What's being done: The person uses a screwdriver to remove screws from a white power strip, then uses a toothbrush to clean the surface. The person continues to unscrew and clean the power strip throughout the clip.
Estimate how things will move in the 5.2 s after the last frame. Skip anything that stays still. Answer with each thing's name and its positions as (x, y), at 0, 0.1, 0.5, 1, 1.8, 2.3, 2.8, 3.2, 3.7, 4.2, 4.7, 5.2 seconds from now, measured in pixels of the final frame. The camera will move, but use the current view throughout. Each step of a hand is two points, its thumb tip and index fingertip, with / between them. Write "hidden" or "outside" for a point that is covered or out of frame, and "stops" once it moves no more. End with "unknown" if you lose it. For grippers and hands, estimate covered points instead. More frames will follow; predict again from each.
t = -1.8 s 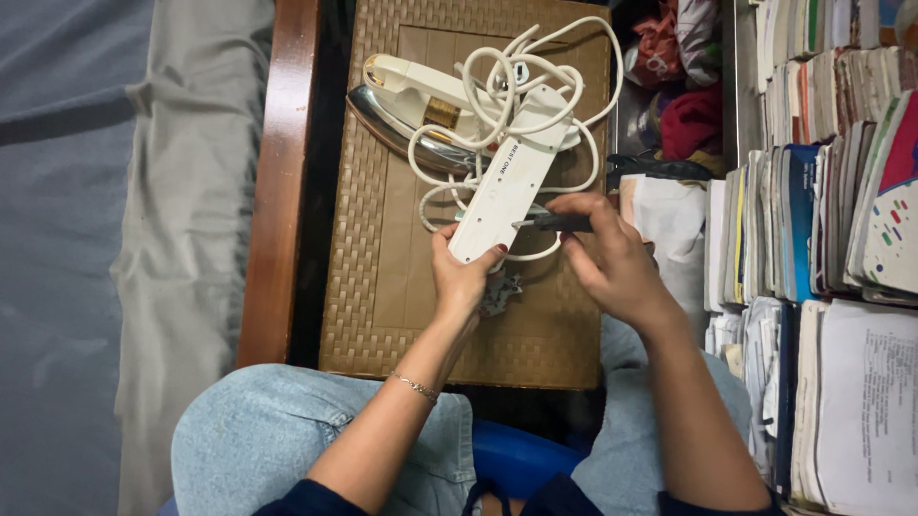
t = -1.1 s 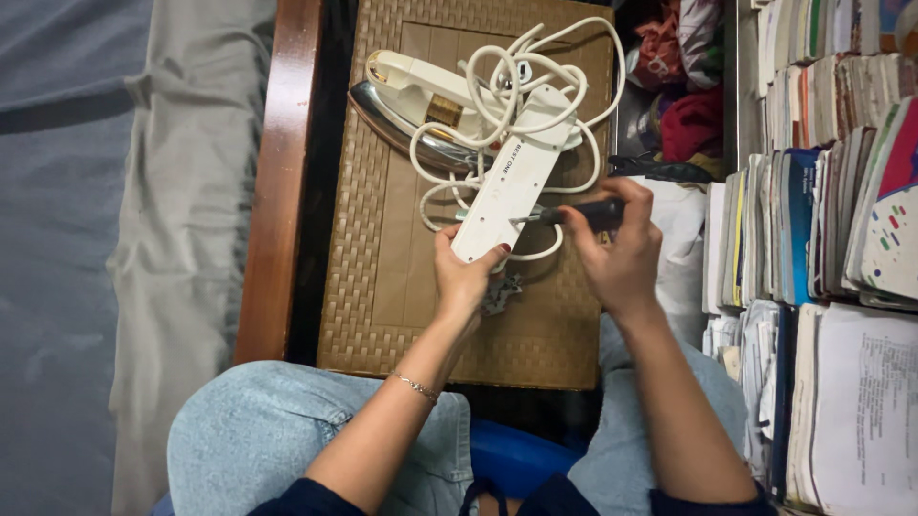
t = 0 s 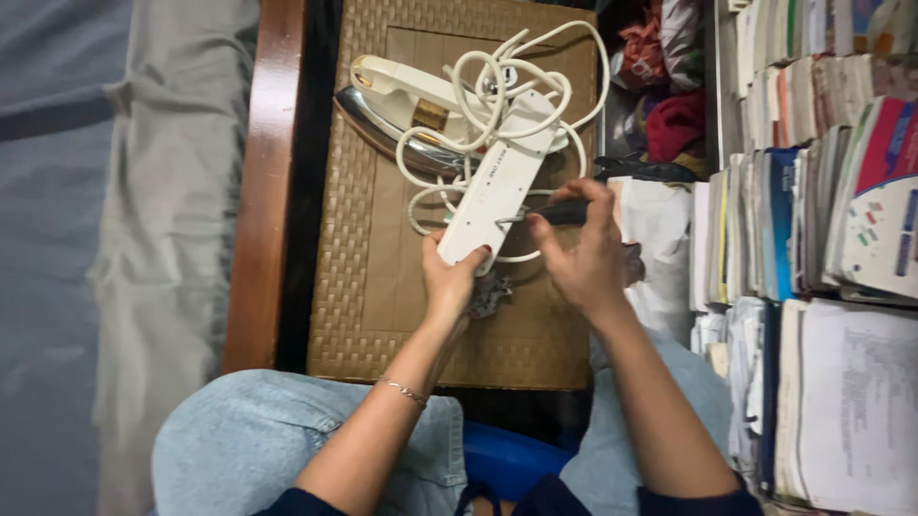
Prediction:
white power strip with cord: (499, 182) (502, 181) (503, 180) (500, 180) (501, 181) (514, 211) (520, 231) stops
black-handled screwdriver: (552, 214) (553, 215) (561, 212) (553, 220) (558, 235) (565, 227) (561, 221) (547, 225) (545, 227) (544, 230) (566, 215) (543, 221)
left hand: (486, 248)/(455, 231) (489, 248)/(462, 236) (487, 248)/(459, 234) (486, 246)/(459, 231) (482, 246)/(457, 234) (499, 257)/(488, 235) (494, 275)/(491, 258) (503, 247)/(492, 249) stops
right hand: (534, 219)/(573, 184) (553, 225)/(573, 181) (560, 212)/(577, 185) (554, 216)/(572, 192) (551, 231)/(572, 214) (551, 228)/(553, 222) (575, 213)/(602, 189) (549, 228)/(572, 202) (511, 276)/(517, 258) (529, 227)/(560, 204) (589, 194)/(591, 189) (561, 233)/(562, 196)

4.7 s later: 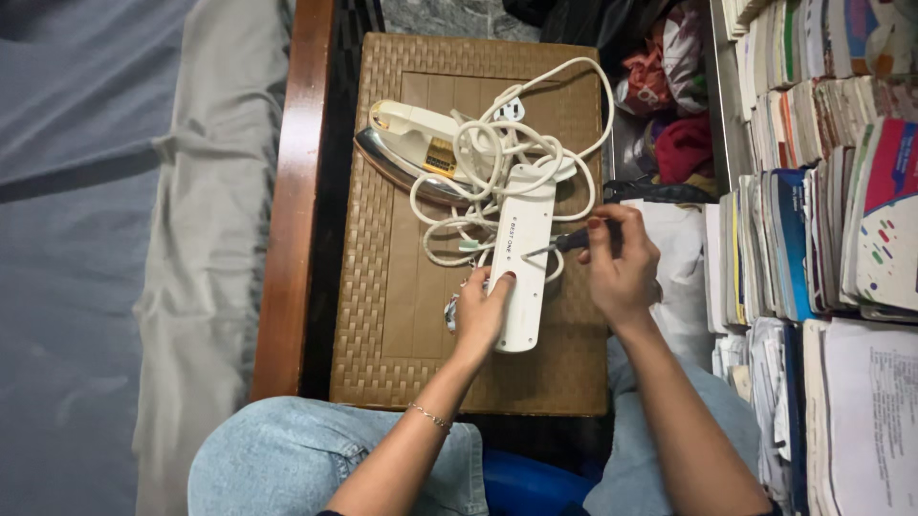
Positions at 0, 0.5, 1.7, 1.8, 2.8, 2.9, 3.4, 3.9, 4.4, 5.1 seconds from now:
black-handled screwdriver: (571, 241) (539, 249) (564, 251) (568, 250) (564, 254) (575, 254) (643, 227) (573, 233) (563, 233) (572, 242)
right hand: (593, 221)/(595, 216) (566, 259)/(566, 224) (545, 235)/(568, 213) (543, 248)/(561, 218) (531, 269)/(538, 238) (530, 256)/(552, 234) (656, 207)/(686, 195) (583, 221)/(625, 196) (571, 247)/(583, 211) (567, 226)/(597, 221)

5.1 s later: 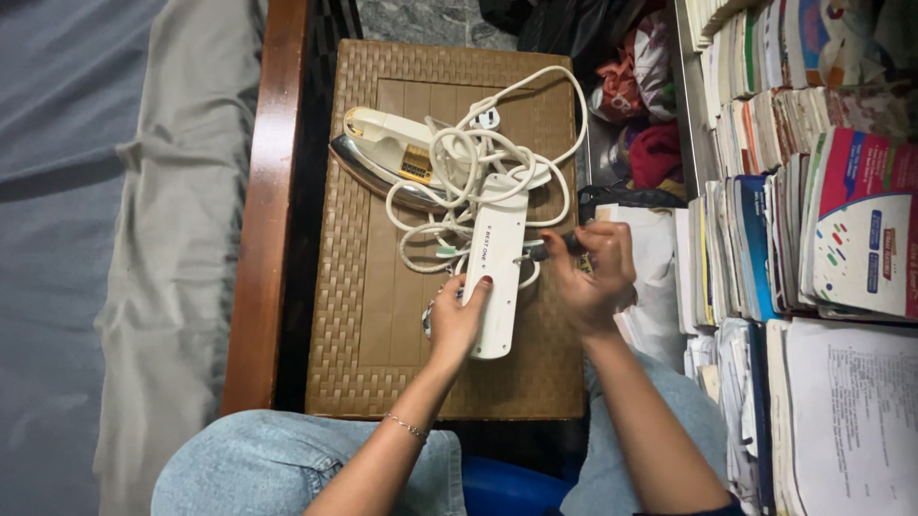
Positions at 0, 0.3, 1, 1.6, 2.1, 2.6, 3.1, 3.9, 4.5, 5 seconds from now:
white power strip with cord: (496, 265) (496, 264) (498, 264) (483, 240) (486, 239) (482, 237) (492, 245) stops
black-handled screwdriver: (552, 247) (550, 241) (558, 221) (545, 335) (526, 347) stops
small patterned cloth: (427, 318) (427, 318) (427, 318) (427, 318) (464, 341) (545, 294) (510, 255) (495, 281) (472, 264) (492, 256)
left hand: (485, 281)/(479, 279) (485, 280)/(480, 279) (490, 283)/(480, 280) (470, 251)/(473, 248) (469, 256)/(475, 251) (462, 255)/(470, 250) (471, 263)/(476, 256) (420, 260)/(470, 263) (439, 255)/(477, 267) (442, 258)/(475, 270)
right hand: (548, 229)/(578, 224) (555, 222)/(587, 216) (555, 219)/(600, 196) (536, 305)/(540, 279) (466, 333)/(467, 312) (549, 272)/(552, 284) (509, 247)/(518, 236) (464, 313)/(450, 283) (479, 292)/(457, 264) (494, 278)/(476, 251)

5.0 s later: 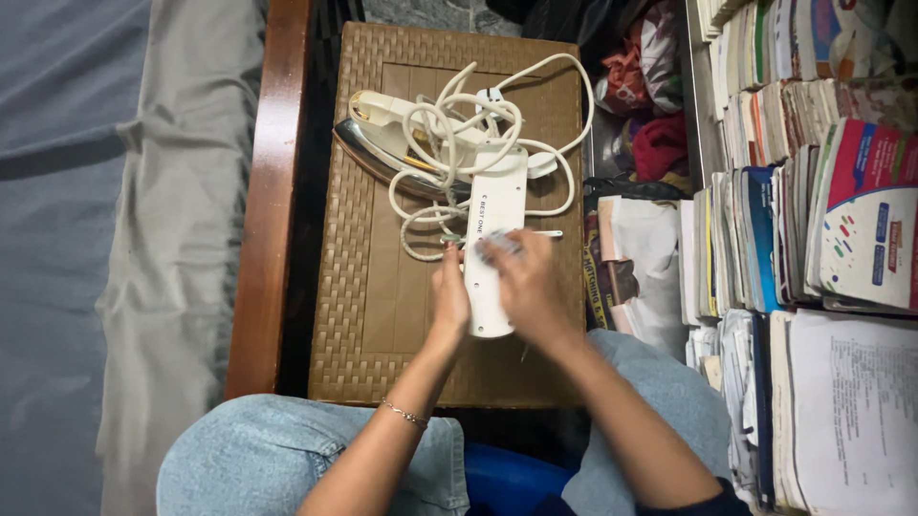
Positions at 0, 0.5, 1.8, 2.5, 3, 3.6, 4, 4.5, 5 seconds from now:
white power strip with cord: (495, 239) (495, 241) (456, 216) (471, 213) stops
small patterned cloth: (499, 247) (519, 234) hidden (473, 327) stops
white and green toothbrush: (535, 234) (535, 234) (535, 234) (513, 239) (519, 314) (536, 317) (524, 287) (530, 267) (521, 275)
left hand: (448, 249)/(480, 261) (455, 250)/(477, 255) (442, 240)/(438, 229) (457, 238)/(457, 231) (453, 237)/(455, 229) (443, 228)/(456, 225) (425, 231)/(458, 228) (436, 233)/(465, 233) (434, 232)/(462, 229)
right hand: (502, 268)/(483, 241) (514, 241)/(520, 238) (462, 335)/(464, 326) (532, 257)/(522, 233) (529, 306)/(535, 305) (553, 320)/(549, 310) (521, 287)/(530, 280) (528, 266)/(527, 259) (518, 276)/(520, 269)

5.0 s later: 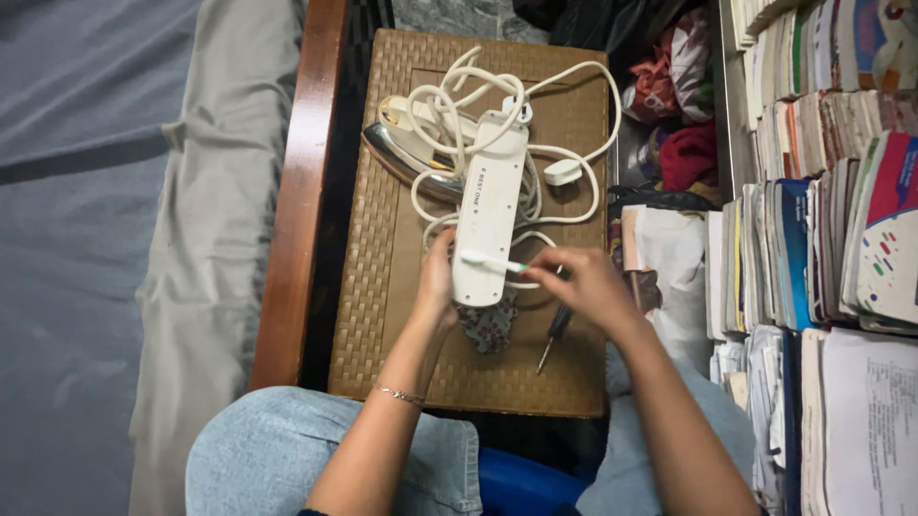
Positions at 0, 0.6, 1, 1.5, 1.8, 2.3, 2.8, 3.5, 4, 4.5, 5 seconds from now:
white and green toothbrush: (532, 271) (534, 289) (547, 278) (546, 279) (542, 274) (567, 265) (560, 278) (579, 248) (584, 249) (554, 258) (532, 285)
left hand: (449, 232)/(476, 230) (454, 239)/(474, 236) (458, 239)/(470, 230) (462, 236)/(470, 228) (461, 238)/(468, 230) (470, 247)/(462, 233) (485, 251)/(469, 233) (475, 246)/(469, 233) (472, 243)/(469, 234) (447, 234)/(474, 235) (447, 235)/(472, 232)
right hand: (531, 276)/(533, 269) (539, 293)/(527, 282) (535, 290)/(535, 277) (528, 290)/(531, 279) (525, 285)/(529, 273) (544, 275)/(554, 261) (534, 293)/(551, 278) (539, 255)/(568, 249) (539, 255)/(571, 249) (522, 263)/(545, 257) (499, 283)/(519, 271)

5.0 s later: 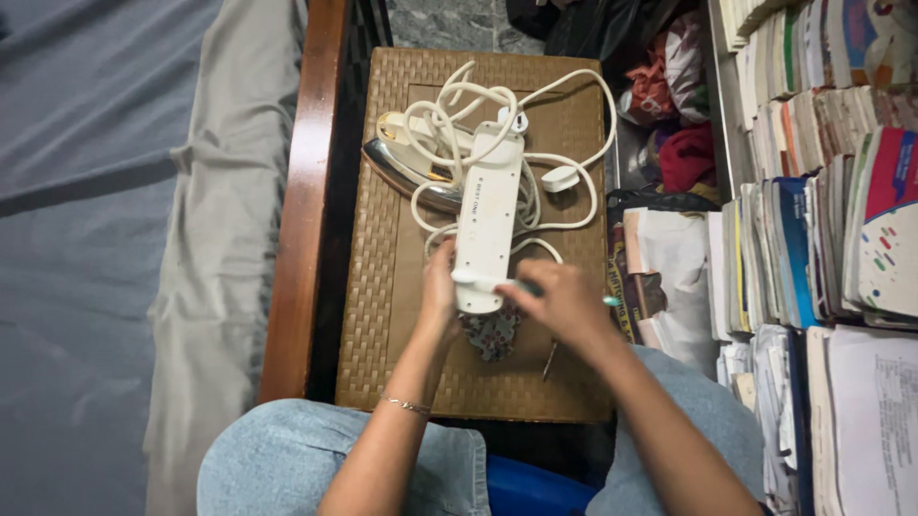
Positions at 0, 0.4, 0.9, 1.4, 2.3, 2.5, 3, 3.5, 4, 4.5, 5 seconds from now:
white power strip with cord: (488, 216) (485, 217) (483, 218) (485, 218) (487, 220) (490, 222) (495, 226) (489, 232) (490, 232) (495, 235) (497, 233)
white and green toothbrush: (532, 290) (571, 272) (557, 252) (581, 248) (558, 253) (539, 263) (540, 264) (537, 271) (534, 273) (556, 257) (530, 269)
left hand: (449, 242)/(474, 239) (454, 248)/(466, 244) (481, 255)/(469, 248) (484, 258)/(468, 249) (483, 257)/(471, 250) (467, 251)/(473, 250) (471, 256)/(476, 261) stops
right hand: (501, 289)/(520, 277) (542, 272)/(559, 274) (538, 242)/(547, 240) (558, 238)/(566, 225) (536, 249)/(528, 227) (525, 259)/(515, 236) (521, 260)/(514, 242) (510, 262)/(507, 247) (511, 266)/(506, 252) (538, 258)/(527, 231) (524, 266)/(515, 241)

